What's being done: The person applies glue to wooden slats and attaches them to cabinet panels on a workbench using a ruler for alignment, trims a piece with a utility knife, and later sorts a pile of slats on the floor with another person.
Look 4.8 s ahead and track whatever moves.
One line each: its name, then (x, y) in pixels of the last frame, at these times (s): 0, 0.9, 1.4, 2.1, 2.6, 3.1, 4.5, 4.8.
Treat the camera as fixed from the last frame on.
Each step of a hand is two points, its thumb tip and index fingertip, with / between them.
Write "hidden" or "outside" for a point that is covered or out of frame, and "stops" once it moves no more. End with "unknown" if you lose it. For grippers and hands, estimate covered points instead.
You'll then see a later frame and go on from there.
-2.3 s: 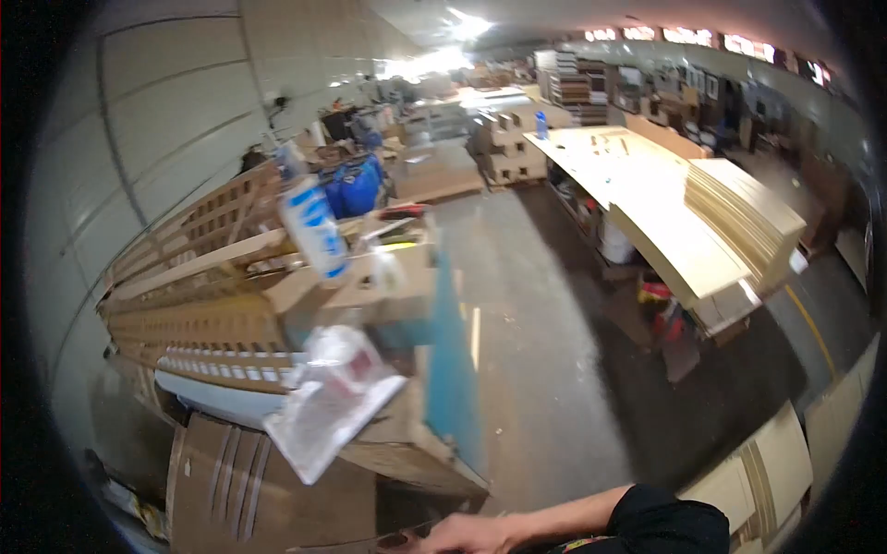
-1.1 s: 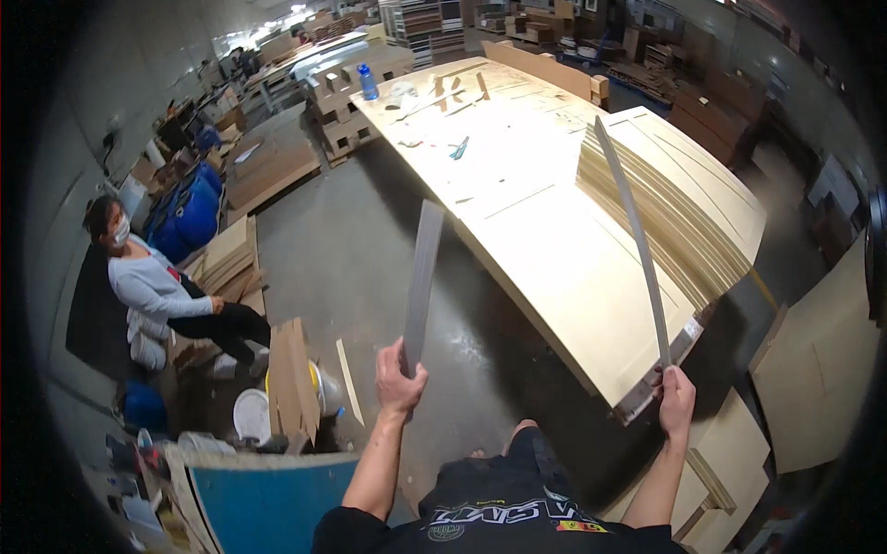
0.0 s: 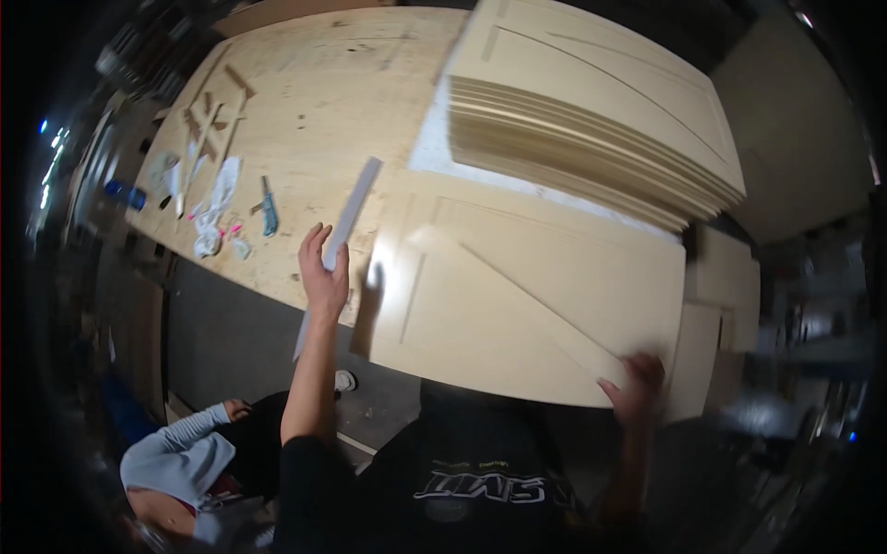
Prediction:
cream wooden slat with grey back: (534, 295) (486, 341) (493, 286) (508, 289) (514, 289) (516, 272) (505, 264) (554, 279)
left hand: (342, 246)/(328, 227) (463, 351)/(458, 315) (448, 304)/(436, 266) (467, 286)/(460, 249) (476, 279)/(461, 242) (503, 280)/(474, 250) (580, 233)/(551, 200) (447, 215)/(411, 191)
right hand: (601, 384)/(623, 362) (590, 374)/(599, 351) (605, 309)/(614, 282) (613, 284)/(617, 260) (612, 283)/(615, 259) (617, 284)/(619, 258) (581, 238)/(590, 207) (659, 236)/(671, 213)

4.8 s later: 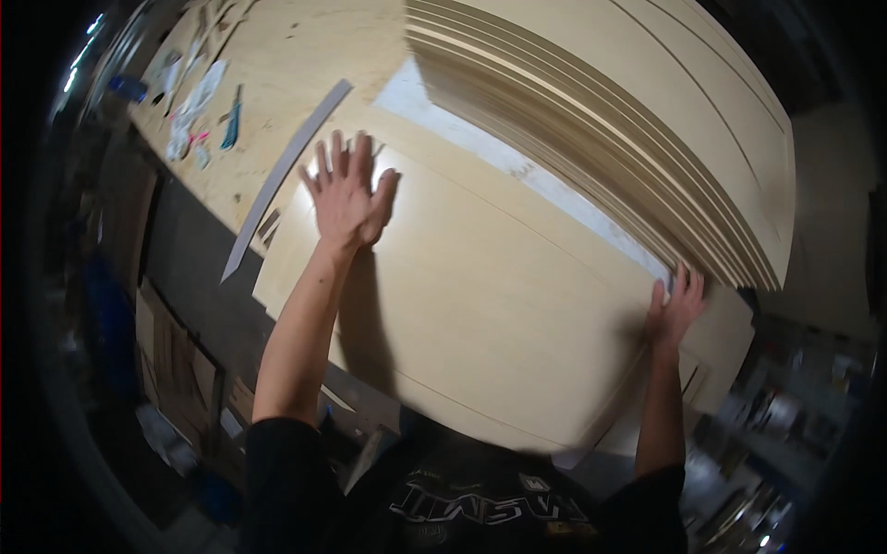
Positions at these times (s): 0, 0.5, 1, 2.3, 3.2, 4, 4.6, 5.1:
small white glue bottle: (202, 157) (202, 157) (202, 157) (202, 157) (202, 157) (200, 162) (204, 168) (289, 271)
left hand: (392, 173)/(359, 135) (374, 165)/(355, 133) (565, 264)/(552, 205) (384, 172)/(380, 142) (387, 183)/(375, 149) (207, 159)/(200, 160) (206, 168)/(205, 173) (289, 278)/(296, 266)
right hand: (657, 282)/(683, 261) (494, 252)/(523, 208) (636, 272)/(658, 250) (409, 222)/(441, 171) (649, 274)/(664, 261) (455, 259)/(480, 242) (431, 280)/(455, 266) (500, 303)/(511, 284)

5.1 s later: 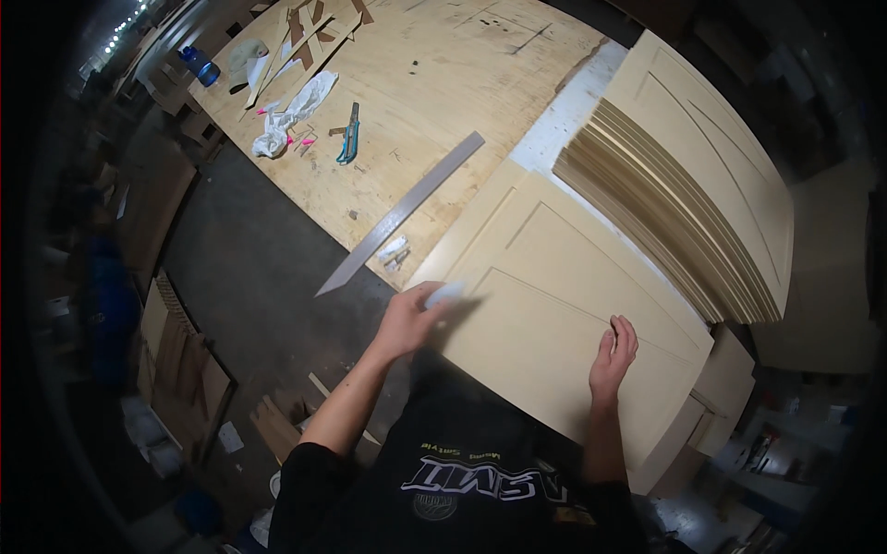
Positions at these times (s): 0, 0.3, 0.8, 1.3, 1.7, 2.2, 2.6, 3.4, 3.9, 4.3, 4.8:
small white glue bottle: (446, 294) (478, 308) (482, 289) (475, 285) (534, 325) (641, 429) (638, 440) (633, 435) (635, 438) (630, 418) (376, 194)
left hand: (451, 300)/(450, 290) (474, 306)/(466, 294) (478, 291)/(465, 284) (471, 287)/(457, 281) (527, 325)/(520, 314) (629, 424)/(635, 416) (626, 436)/(637, 429) (624, 435)/(633, 429) (630, 437)/(635, 431) (620, 418)/(626, 410) (381, 195)/(375, 192)
right hand: (607, 333)/(614, 319) (627, 371)/(634, 359) (625, 385)/(634, 375) (629, 393)/(638, 384) (654, 417)/(661, 409) (668, 444)/(670, 429) (668, 458)/(674, 440) (667, 456)/(672, 439) (669, 456)/(675, 440) (659, 445)/(665, 434) (657, 414)/(663, 397)

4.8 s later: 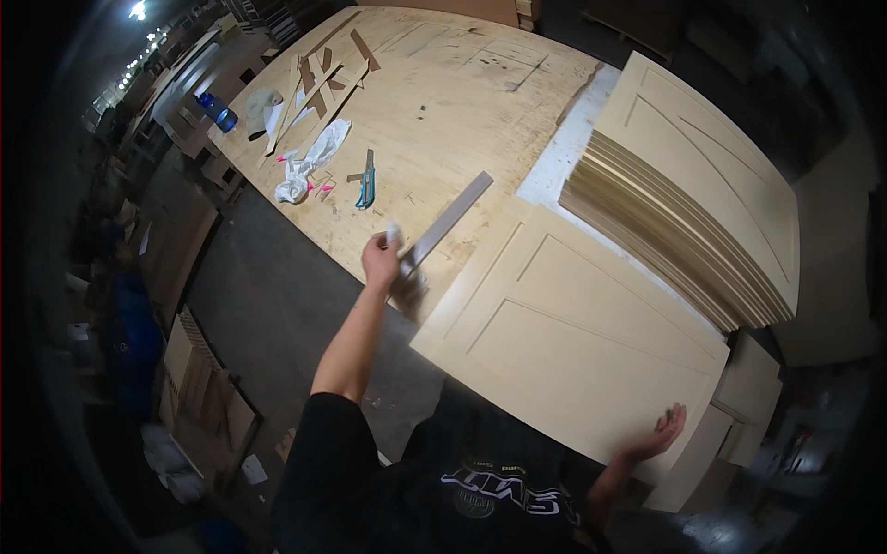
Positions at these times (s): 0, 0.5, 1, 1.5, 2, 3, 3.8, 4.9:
pointed cream wooden slat with grey back: (416, 255) (412, 252) (456, 287) (578, 385) (589, 389) (587, 385) (612, 400) (611, 397)
small white glue bottle: (392, 235) (366, 239) stops
left hand: (397, 236)/(391, 233) (427, 257)/(416, 242) (473, 315)/(494, 308) (565, 384)/(575, 361) (560, 368)/(561, 346) (534, 339)/(532, 319) (515, 324)/(510, 300) (515, 324)/(511, 301)
right hand: (674, 423)/(681, 406) (594, 368)/(599, 347) (570, 365)/(586, 345) (629, 450)/(649, 433) (619, 444)/(641, 427) (621, 430)/(641, 415) stops

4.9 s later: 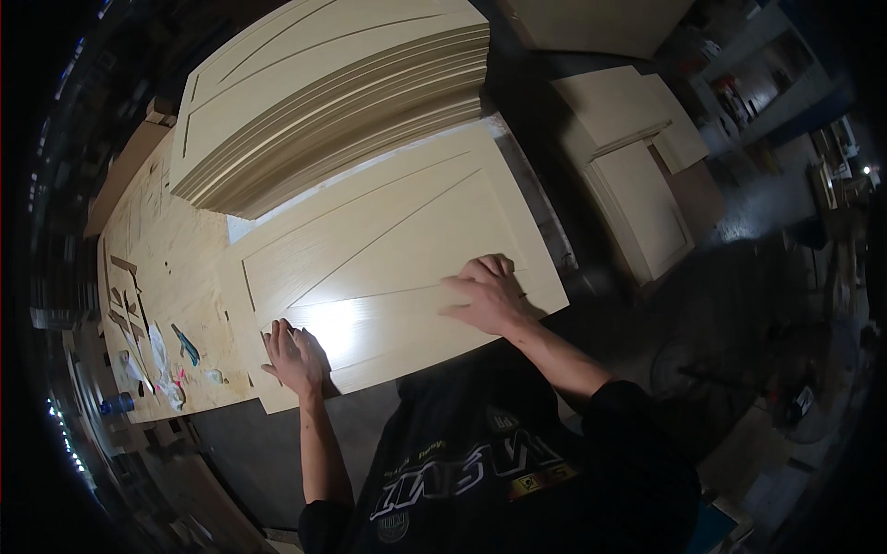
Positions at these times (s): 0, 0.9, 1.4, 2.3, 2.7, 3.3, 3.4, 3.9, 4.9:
pointed cream wooden slat with grey back: (402, 302) (384, 318) (363, 319) (206, 371) (149, 470) (248, 452) (247, 447) (240, 440) (235, 440)
blue utility knife: (187, 345) (187, 345) (187, 345) (187, 345) (187, 345) (186, 339) (182, 331) (263, 403) (242, 403)
left hand: (297, 331)/(282, 319) (309, 328)/(285, 318) (308, 328)/(285, 318) (165, 408)/(164, 359) (127, 462)/(124, 448) (252, 432)/(248, 426) (253, 429)/(249, 423) stops
right hand: (448, 310)/(449, 283) (533, 267)/(543, 239) (461, 298)/(450, 267) (354, 360)/(334, 339) (245, 430)/(233, 417) (193, 341)/(195, 323) (195, 338)/(198, 328) (271, 412)/(274, 398) (265, 414)/(255, 397)

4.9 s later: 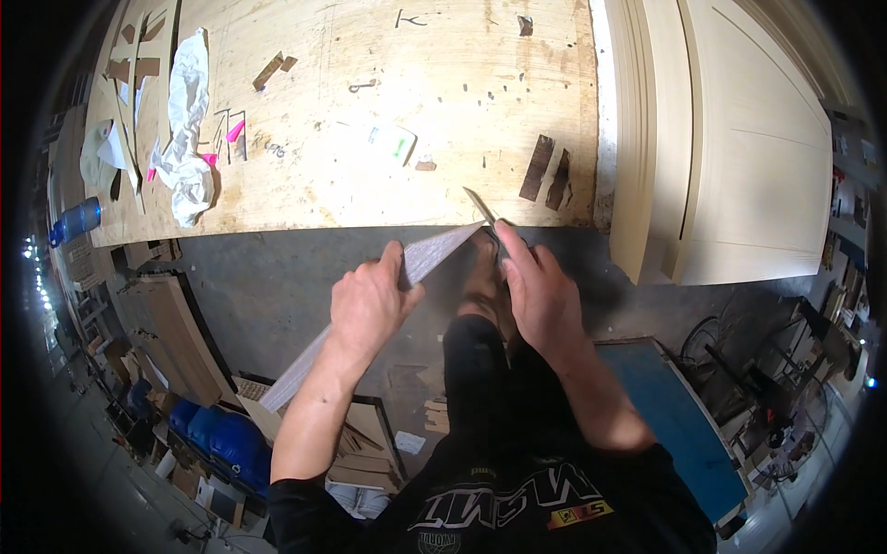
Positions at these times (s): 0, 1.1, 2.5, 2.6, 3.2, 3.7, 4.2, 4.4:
pointed cream wooden slat with grey back: (355, 313) (357, 306) (361, 298) (360, 298) (361, 334) (423, 477) (703, 361) (736, 320)
blue utility knife: (499, 238) (504, 236) (500, 240) (501, 240) (512, 216) outside stops
left hand: (418, 285)/(394, 261) (415, 284)/(392, 259) (410, 284)/(390, 256) (410, 285)/(389, 257) (401, 335)/(393, 292) outside (689, 394)/(580, 222) (703, 274)/(697, 192)
right hand: (512, 266)/(505, 225) (511, 273)/(510, 229) (514, 272)/(510, 236) (512, 273)/(508, 238) (516, 255)/(528, 193) (564, 420)/(574, 388) (702, 380)/(731, 361) (731, 362)/(760, 347)

